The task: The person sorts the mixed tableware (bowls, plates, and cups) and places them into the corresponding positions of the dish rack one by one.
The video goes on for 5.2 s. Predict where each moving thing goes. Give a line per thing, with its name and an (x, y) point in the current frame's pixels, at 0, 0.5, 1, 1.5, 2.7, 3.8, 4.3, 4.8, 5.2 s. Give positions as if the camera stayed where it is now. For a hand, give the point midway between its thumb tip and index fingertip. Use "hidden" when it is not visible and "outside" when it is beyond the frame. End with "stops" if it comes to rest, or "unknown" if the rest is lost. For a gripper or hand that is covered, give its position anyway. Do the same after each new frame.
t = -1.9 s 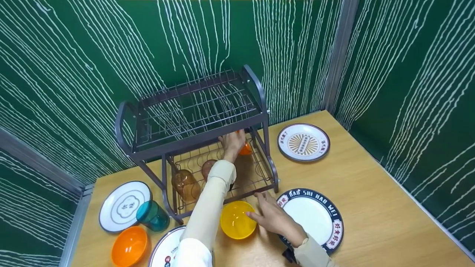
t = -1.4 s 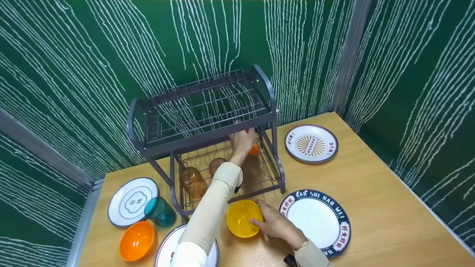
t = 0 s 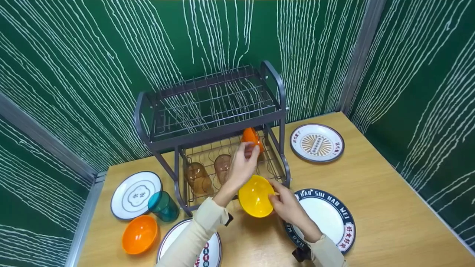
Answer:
yellow bowl: (257, 197) (265, 185) (268, 182) (260, 168) (239, 141) (244, 138) stops
left hand: (266, 144) (267, 163) (272, 168) (268, 158) (251, 131) (253, 125) (256, 126) (253, 127) (248, 129)
right hand: (275, 186) (283, 176) (285, 171) (281, 161) (285, 140) stops

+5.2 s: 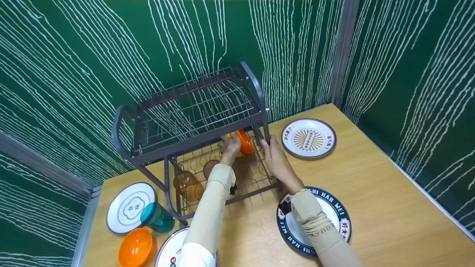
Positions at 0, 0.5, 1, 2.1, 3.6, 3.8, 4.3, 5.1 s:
left hand: (235, 131) (236, 126) (241, 124) (192, 187) (144, 235) (144, 236) (142, 242) (130, 258)

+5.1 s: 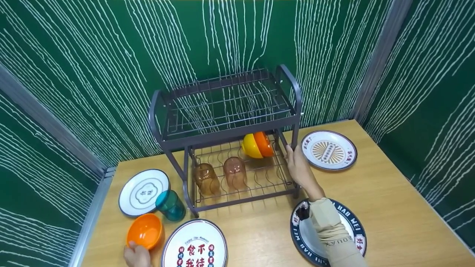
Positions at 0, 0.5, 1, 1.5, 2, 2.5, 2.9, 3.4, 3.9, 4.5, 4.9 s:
orange bowl: (145, 232) (136, 233) (143, 233) (162, 228) (177, 225) (178, 228) (184, 227) (197, 220) (216, 216) (236, 211) (246, 209)
left hand: (139, 242) (129, 240) (132, 233) (153, 224) (167, 217) (169, 219) (175, 217) (190, 207) (212, 199) (236, 193) (249, 189)
right hand: (297, 146) (297, 147) (297, 146) (297, 145) (299, 145) (298, 146) (297, 146) (298, 146) (297, 148) (287, 172) (262, 200)

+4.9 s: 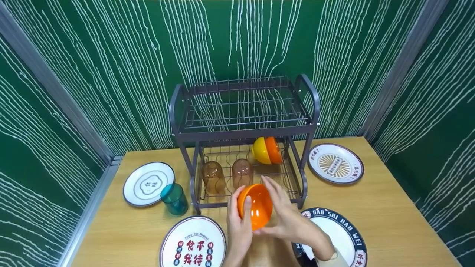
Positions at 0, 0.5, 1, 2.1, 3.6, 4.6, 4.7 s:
orange bowl: (255, 207) (257, 206) (258, 196) (266, 156) (249, 141) (246, 146) (247, 147)
left hand: (256, 191) (265, 191) (270, 188) (263, 184) (282, 213) (233, 220) (229, 221)
right hand: (269, 203) (261, 202) (266, 196) (273, 154) (255, 138) (249, 142) (250, 142)

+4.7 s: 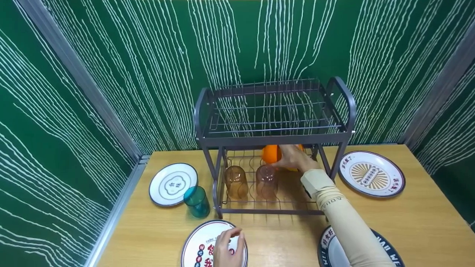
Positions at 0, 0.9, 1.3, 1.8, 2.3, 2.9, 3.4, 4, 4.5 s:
teal translucent cup: (197, 202) (197, 202) (197, 202) (196, 200) (197, 198) (189, 201) (196, 206) (231, 214) (258, 220)
left hand: (252, 230) (211, 212) (198, 205) (199, 198) (205, 195) (198, 195) (209, 199) (245, 207) (273, 215)
right hand: (275, 147) (283, 154) (284, 155) (283, 155) (285, 157) (286, 144) (286, 145) (289, 159) (291, 178)

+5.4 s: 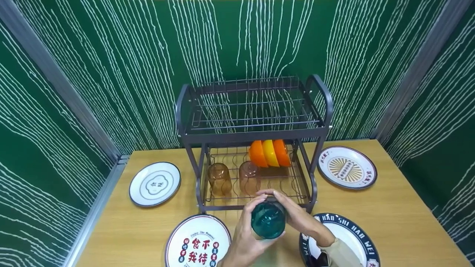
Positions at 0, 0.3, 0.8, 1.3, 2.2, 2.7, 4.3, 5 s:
teal translucent cup: (268, 220) (274, 226) (277, 215) (280, 204) (283, 177) stops
left hand: (282, 215) (286, 222) (292, 223) (294, 223) (247, 225) (219, 227) unknown
right hand: (277, 190) (280, 195) (284, 195) (287, 191) (289, 168) (286, 168) (292, 170) (297, 175)

